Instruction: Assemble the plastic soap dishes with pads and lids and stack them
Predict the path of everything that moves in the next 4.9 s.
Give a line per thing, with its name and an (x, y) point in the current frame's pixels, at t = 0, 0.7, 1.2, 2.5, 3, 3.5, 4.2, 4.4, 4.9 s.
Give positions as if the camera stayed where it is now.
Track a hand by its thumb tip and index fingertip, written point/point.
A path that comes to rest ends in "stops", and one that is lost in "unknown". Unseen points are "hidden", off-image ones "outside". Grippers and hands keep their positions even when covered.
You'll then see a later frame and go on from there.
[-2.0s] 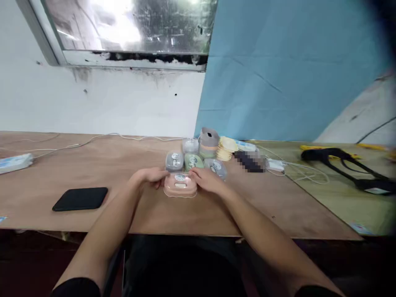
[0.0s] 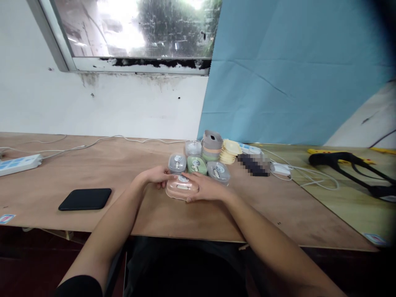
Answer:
pink soap dish with clear lid: (182, 187) (181, 186) (178, 187) (177, 158) stops
clear lid with sticker: (194, 147) (194, 147) (194, 147) (194, 147) (194, 147) (192, 146) (189, 136) (189, 149) (198, 151)
left hand: (179, 178)/(170, 181) (177, 180)/(169, 183) (176, 176)/(171, 180) (173, 155)/(171, 154) (170, 154)/(173, 158) (171, 156)/(171, 158) (168, 156)/(162, 152) (167, 156)/(153, 142) (178, 165)/(171, 148)
right hand: (189, 202)/(182, 172) (189, 204)/(184, 170) (189, 201)/(181, 171) (194, 172)/(194, 158) (196, 165)/(194, 157) (193, 149)/(192, 150) (197, 147)/(197, 147) (202, 158)/(201, 158) (207, 158)/(203, 152)

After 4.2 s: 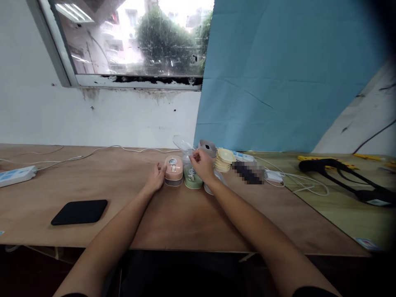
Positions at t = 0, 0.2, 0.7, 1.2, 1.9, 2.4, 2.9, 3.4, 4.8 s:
clear lid with sticker: (184, 146) (185, 158) (193, 160) (194, 164) (195, 171) stops
cream soap dish base: (225, 154) (225, 154) (225, 154) (225, 154) (226, 155) (231, 150) (192, 186) (194, 193) (191, 206)
gray slotted soap dish body: (207, 146) (207, 146) (207, 146) (207, 146) (207, 146) (207, 146) (207, 146) (207, 146) (197, 160)
left hand: (165, 165)/(158, 162) (163, 165)/(150, 152) (174, 174)/(167, 157) (174, 174)/(169, 160) (173, 173)/(170, 161) (171, 171)/(168, 161) (183, 189)/(182, 171) (190, 200)/(179, 198) (183, 185)/(180, 172)
right hand: (192, 157)/(192, 156) (197, 167)/(196, 168) (202, 167)/(198, 161) unknown

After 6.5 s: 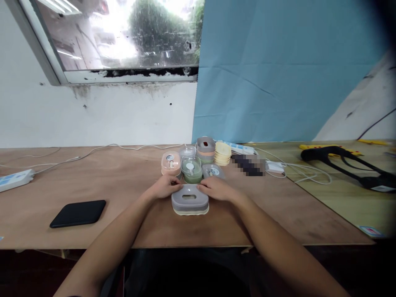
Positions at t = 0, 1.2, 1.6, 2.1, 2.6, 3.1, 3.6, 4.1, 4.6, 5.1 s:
clear lid with sticker: (191, 166) (191, 166) (191, 166) (191, 166) (190, 168) (189, 164) (184, 177) (183, 191) (183, 198) (182, 201)
gray slotted soap dish body: (190, 199) (188, 200) (187, 200) (186, 199) (186, 199) (186, 198) (185, 199) (185, 199) (184, 203) (183, 205)
left hand: (183, 186)/(182, 188) (184, 189)/(183, 190) (184, 189)/(182, 189) (184, 189)/(179, 190) (184, 188)/(180, 189) (183, 187)/(180, 187) (182, 183)/(175, 160) (181, 184)/(178, 176) (184, 187)/(179, 187) (184, 188)/(174, 193)
right hand: (197, 185)/(204, 192) (194, 189)/(200, 191) (192, 188)/(199, 190) (191, 182)/(195, 180) (195, 177)/(193, 173) (201, 171)/(209, 171) (203, 175)/(206, 181) (197, 182)/(200, 194) (193, 188)/(204, 202) (192, 189)/(203, 206)

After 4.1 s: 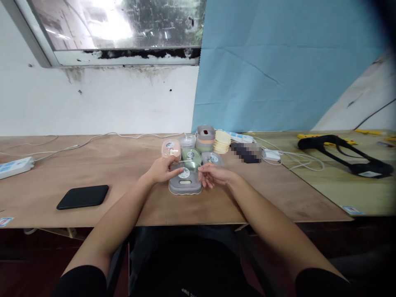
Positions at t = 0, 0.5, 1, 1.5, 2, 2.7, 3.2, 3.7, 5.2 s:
clear lid with sticker: (185, 172) (184, 179) (183, 182) (185, 180) (184, 183) (182, 183) (183, 179) (180, 178) (213, 152)
gray slotted soap dish body: (185, 184) (184, 187) (183, 189) (185, 189) (184, 190) (182, 190) (183, 185) (180, 184) (213, 158)
left hand: (182, 170)/(179, 163) (185, 172)/(179, 173) (184, 173)/(174, 178) (185, 171)/(177, 177) (184, 178)/(176, 181) (184, 180)/(173, 181) (183, 175)/(172, 178) (180, 173)/(169, 177) (179, 171)/(170, 177)
right hand: (197, 168)/(200, 179) (193, 173)/(203, 187) (192, 174)/(202, 190) (194, 172)/(204, 188) (192, 175)/(204, 191) (196, 192)/(203, 189) (195, 188)/(203, 186) (189, 195)/(180, 169) (215, 163)/(220, 149)

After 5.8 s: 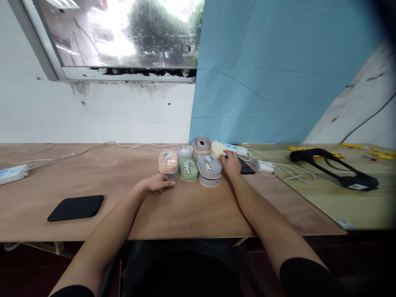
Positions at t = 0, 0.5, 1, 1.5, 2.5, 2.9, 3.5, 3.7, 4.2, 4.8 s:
cream soap dish base: (218, 148) (221, 148) (230, 140) (220, 153) (188, 193) (187, 194) (188, 196) (188, 196) (188, 196) (190, 206)
gray slotted soap dish body: (202, 143) (202, 143) (202, 143) (202, 143) (202, 142) (203, 129) (187, 171) (187, 176) (187, 188) (190, 195)
left hand: (177, 182)/(166, 187) (177, 183)/(166, 187) (177, 184)/(166, 187) (176, 189)/(171, 189) (182, 188)/(168, 195) (181, 188)/(168, 194) (179, 178)/(174, 161) (178, 174)/(177, 165) (181, 179)/(179, 186) (184, 182)/(182, 189)

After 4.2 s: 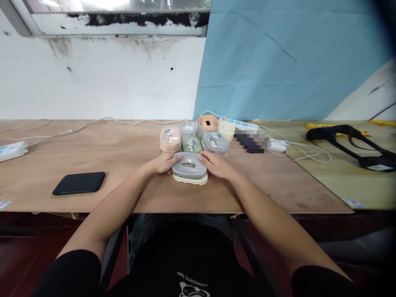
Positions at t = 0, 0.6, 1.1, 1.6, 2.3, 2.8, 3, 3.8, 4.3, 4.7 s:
clear lid with sticker: (188, 127) (188, 127) (188, 127) (188, 127) (189, 117) (185, 145) (186, 146) (186, 162) (185, 165) (185, 165)
left hand: (183, 157)/(181, 164) (186, 161)/(184, 167) (183, 163)/(181, 165) (176, 163)/(175, 163) (180, 159)/(177, 163) (179, 157)/(177, 137) (177, 154)/(176, 136) (175, 173)/(180, 156) (174, 173)/(182, 159) (171, 176)/(181, 158)
right hand: (199, 157)/(196, 158) (202, 164)/(206, 168) (200, 163)/(199, 165) (193, 136)/(192, 137) (194, 120)/(194, 119) (201, 149)/(206, 150) (197, 149)/(198, 138) (194, 178)/(192, 156) stops

